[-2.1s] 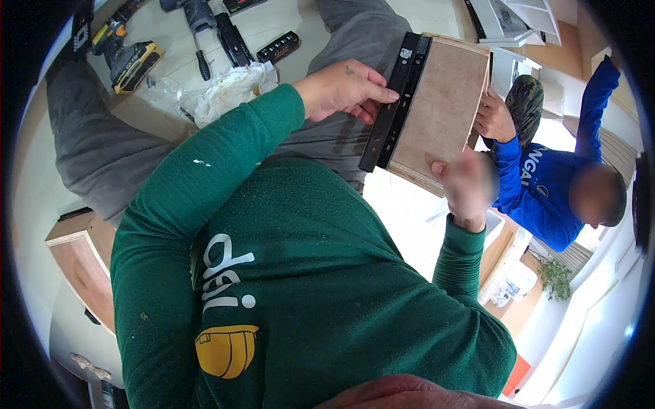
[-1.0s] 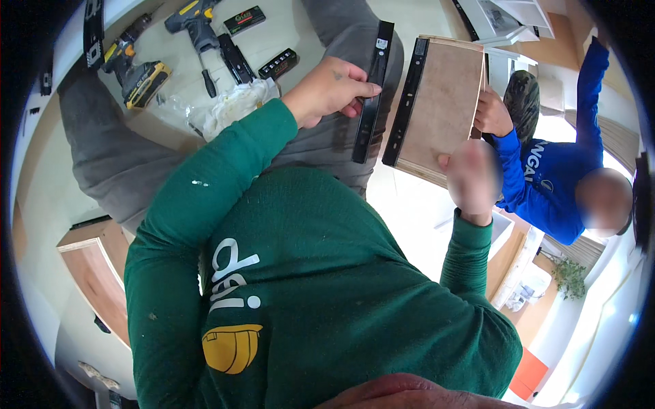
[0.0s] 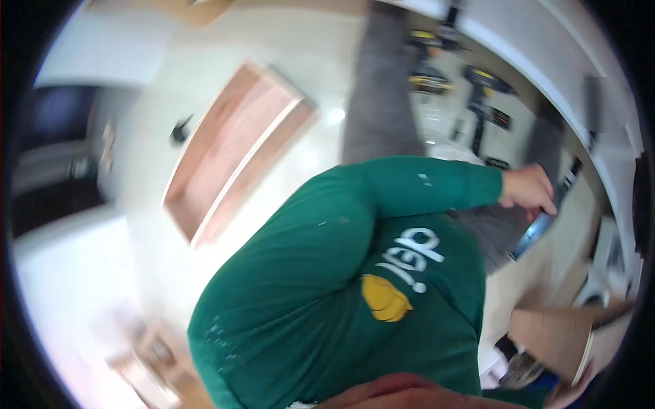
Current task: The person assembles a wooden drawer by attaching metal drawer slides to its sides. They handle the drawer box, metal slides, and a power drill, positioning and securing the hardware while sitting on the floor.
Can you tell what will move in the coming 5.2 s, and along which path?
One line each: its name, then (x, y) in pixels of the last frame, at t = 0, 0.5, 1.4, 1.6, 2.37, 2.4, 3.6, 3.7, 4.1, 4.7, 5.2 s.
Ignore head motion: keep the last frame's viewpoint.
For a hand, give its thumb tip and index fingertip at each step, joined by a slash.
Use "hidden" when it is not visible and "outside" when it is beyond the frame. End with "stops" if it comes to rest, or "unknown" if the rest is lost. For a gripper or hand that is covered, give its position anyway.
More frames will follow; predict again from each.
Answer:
black metal drawer slide: (548, 210) (530, 173) (486, 110) (493, 109) (480, 99) (476, 100) (478, 121) (480, 126) (463, 140) (427, 169) (540, 214)
wooden drawer box: (563, 337) (573, 328) (566, 344) stops
left hand: (551, 212)/(545, 209) (426, 84)/(431, 87) (484, 101)/(482, 102) (498, 112)/(496, 111) (205, 117)/(189, 123) (201, 128)/(183, 135) (280, 71)/(280, 80) (275, 72)/(274, 81) (270, 71)/(243, 67) (476, 99)/(464, 76) (472, 101)/(455, 84)

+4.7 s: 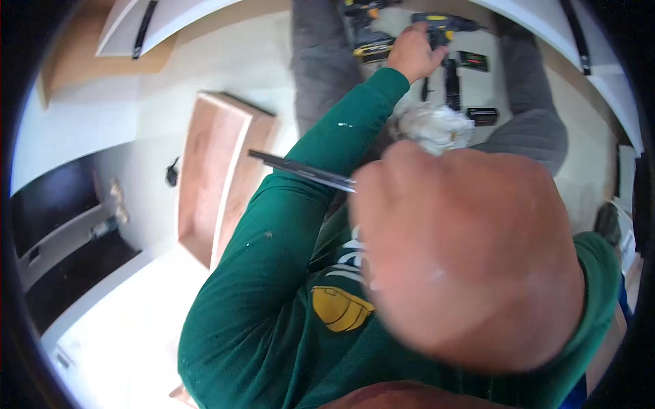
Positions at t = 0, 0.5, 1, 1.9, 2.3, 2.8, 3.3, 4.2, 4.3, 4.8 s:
black metal drawer slide: (343, 183) (546, 173) (502, 107) (462, 93) (530, 106) (468, 83) (435, 74) (458, 67) (454, 69) (449, 70)
wooden drawer box: (220, 174) (220, 174) (220, 174) (217, 180) (224, 145) (213, 178) (210, 175) (220, 176) (228, 171) (233, 132)
left hand: (440, 52)/(420, 30) (444, 54)/(420, 41) (433, 57)/(418, 28) (241, 98)/(240, 102) (220, 100)/(222, 101) (228, 111)/(230, 113) (222, 123)/(226, 129) (270, 101)/(269, 111) (267, 101)/(267, 113) (247, 89)/(251, 93)
right hand: (376, 214)/(370, 209) (547, 174)/(540, 171) (504, 101)/(495, 99) (458, 80)/(455, 74) (529, 102)/(523, 96) (471, 77)/(463, 74) (431, 70)/(423, 72) (457, 56)/(449, 49) (455, 64)/(449, 56) (454, 75)/(448, 71)

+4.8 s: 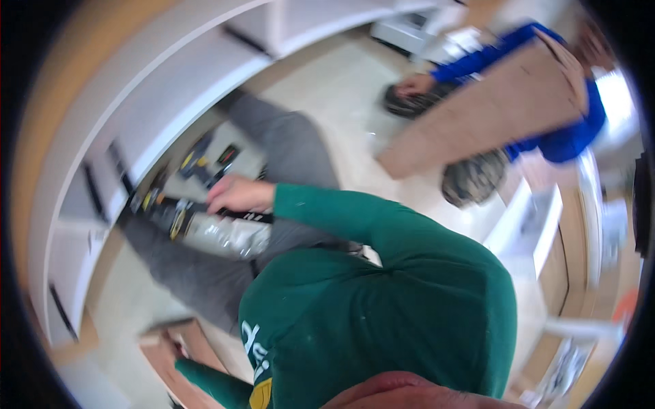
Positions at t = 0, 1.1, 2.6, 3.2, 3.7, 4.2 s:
black metal drawer slide: (210, 209) (302, 98) (461, 57) (304, 93) (359, 134) (350, 129)
wooden drawer box: (182, 363) (198, 385) (167, 348) stops
left hand: (160, 329)/(165, 328) (153, 329)/(158, 331) (42, 189)/(35, 177) (177, 215)/(169, 215) (159, 204)/(150, 213) (165, 205)/(153, 211)
right hand: (214, 208)/(212, 208) (297, 94)/(290, 95) (465, 65)/(458, 56) (301, 93)/(298, 95) (357, 130)/(360, 129) (351, 124)/(351, 125)

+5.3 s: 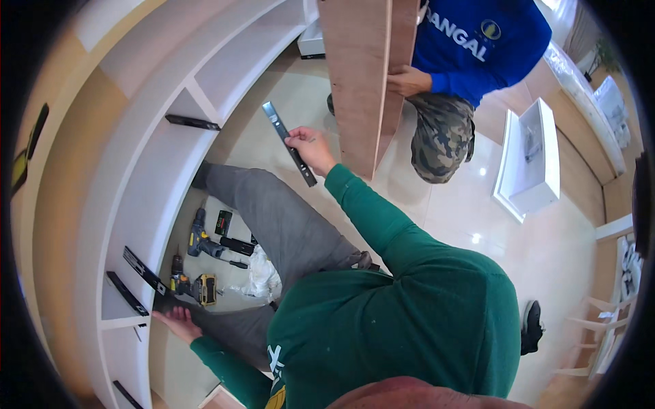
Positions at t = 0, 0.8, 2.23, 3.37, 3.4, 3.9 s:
black metal drawer slide: (290, 143) (257, 141) (273, 120) (347, 72) (348, 72) outside
right hand: (286, 140)/(286, 138) (253, 136)/(252, 136) (269, 110)/(269, 108) (341, 64)/(340, 60) (348, 54)/(349, 51) outside

